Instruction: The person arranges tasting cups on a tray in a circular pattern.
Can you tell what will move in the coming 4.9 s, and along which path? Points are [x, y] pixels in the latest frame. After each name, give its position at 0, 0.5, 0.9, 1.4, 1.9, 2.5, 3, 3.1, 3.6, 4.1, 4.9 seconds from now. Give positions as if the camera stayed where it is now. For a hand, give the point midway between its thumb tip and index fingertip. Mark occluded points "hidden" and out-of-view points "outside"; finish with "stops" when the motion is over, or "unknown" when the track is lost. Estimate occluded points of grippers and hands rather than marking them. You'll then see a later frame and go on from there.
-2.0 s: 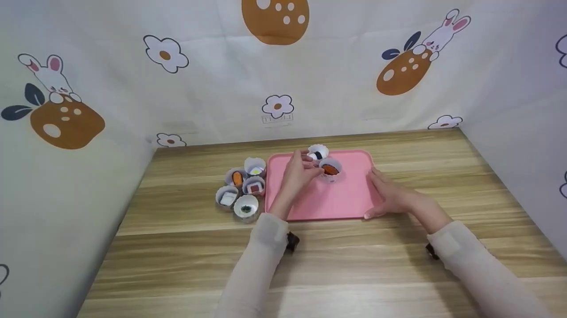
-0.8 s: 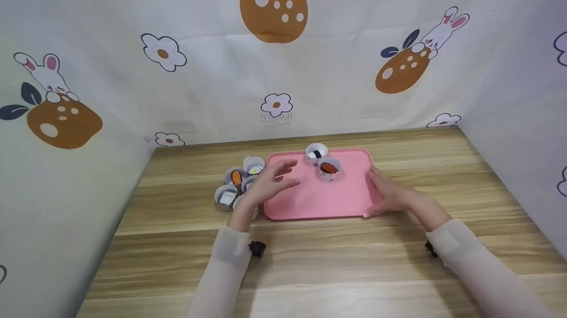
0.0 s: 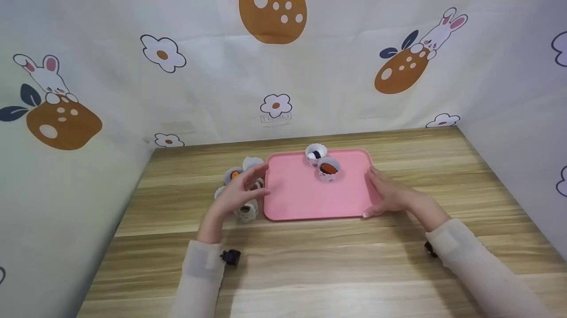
paper cup with white square sushi: [219, 193] [219, 193] [219, 193] [219, 193] [226, 197] [225, 198] [225, 199] [224, 199] [223, 198] [220, 193] [224, 183]
left hand: [265, 180] [244, 182] [228, 185] [215, 190] [220, 196] [222, 200] [222, 202] [222, 202] [221, 201] [216, 195] [220, 185]

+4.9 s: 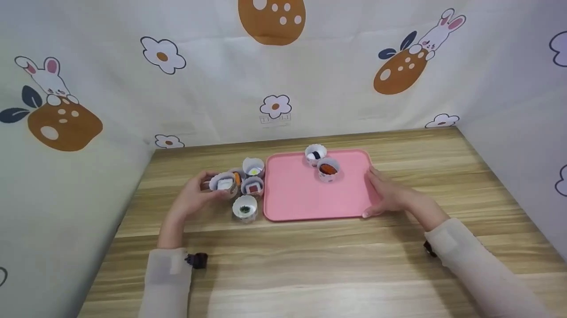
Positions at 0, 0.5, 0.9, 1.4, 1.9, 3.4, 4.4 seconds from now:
paper cup with white square sushi: [223, 184] [239, 176] [260, 172] [282, 170] [303, 175] [335, 182] [338, 182]
left hand: [220, 186] [235, 178] [257, 174] [279, 171] [301, 177] [331, 182] [323, 184]

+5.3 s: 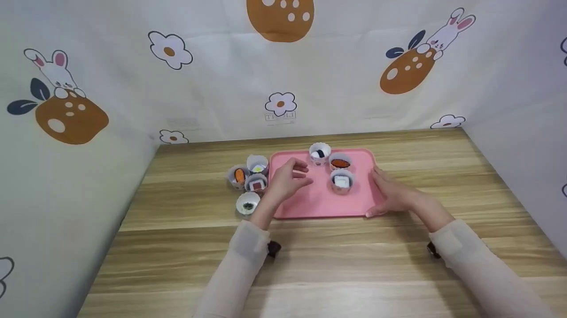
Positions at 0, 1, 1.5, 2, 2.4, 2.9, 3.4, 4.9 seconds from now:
left hand: [306, 176] [282, 173] [266, 175] [249, 180] [240, 187] [238, 198] [243, 206] [249, 209]

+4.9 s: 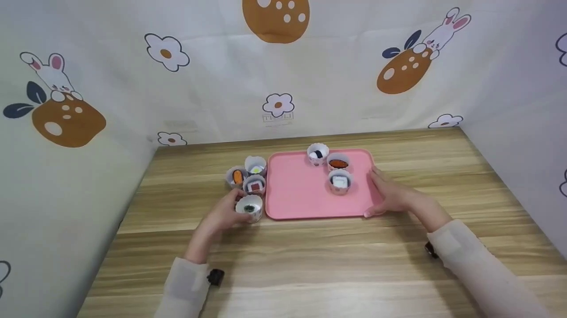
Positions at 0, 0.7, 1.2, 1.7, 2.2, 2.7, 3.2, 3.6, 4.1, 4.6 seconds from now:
white paper cup with green-topped sushi: [250, 208] [252, 208] [253, 204] [260, 204] [270, 202] [280, 201] [295, 199] [307, 199] [317, 197] [324, 197]
left hand: [247, 211] [250, 210] [252, 206] [259, 205] [269, 204] [279, 204] [294, 203] [306, 203] [317, 201] [324, 201]

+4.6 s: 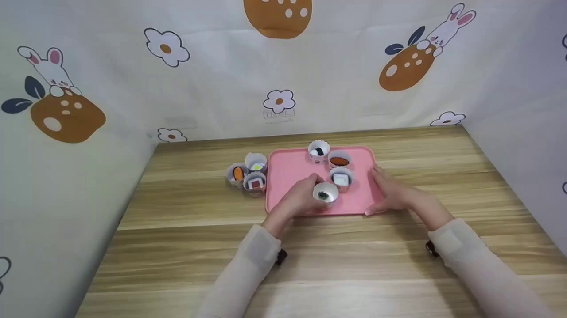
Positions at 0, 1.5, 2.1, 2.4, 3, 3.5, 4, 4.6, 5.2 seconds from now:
left hand: [324, 199] [328, 198] [326, 199] [324, 198] [314, 196] [305, 195] [294, 192] [279, 185] [261, 174]

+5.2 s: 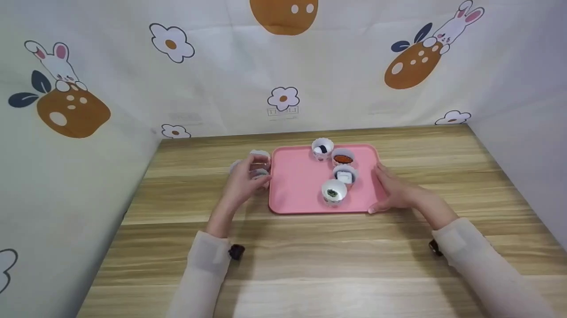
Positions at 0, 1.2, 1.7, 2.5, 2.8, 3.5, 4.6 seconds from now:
left hand: [265, 171] [234, 163] [234, 167] [236, 172] [235, 172] [230, 170] [231, 161]

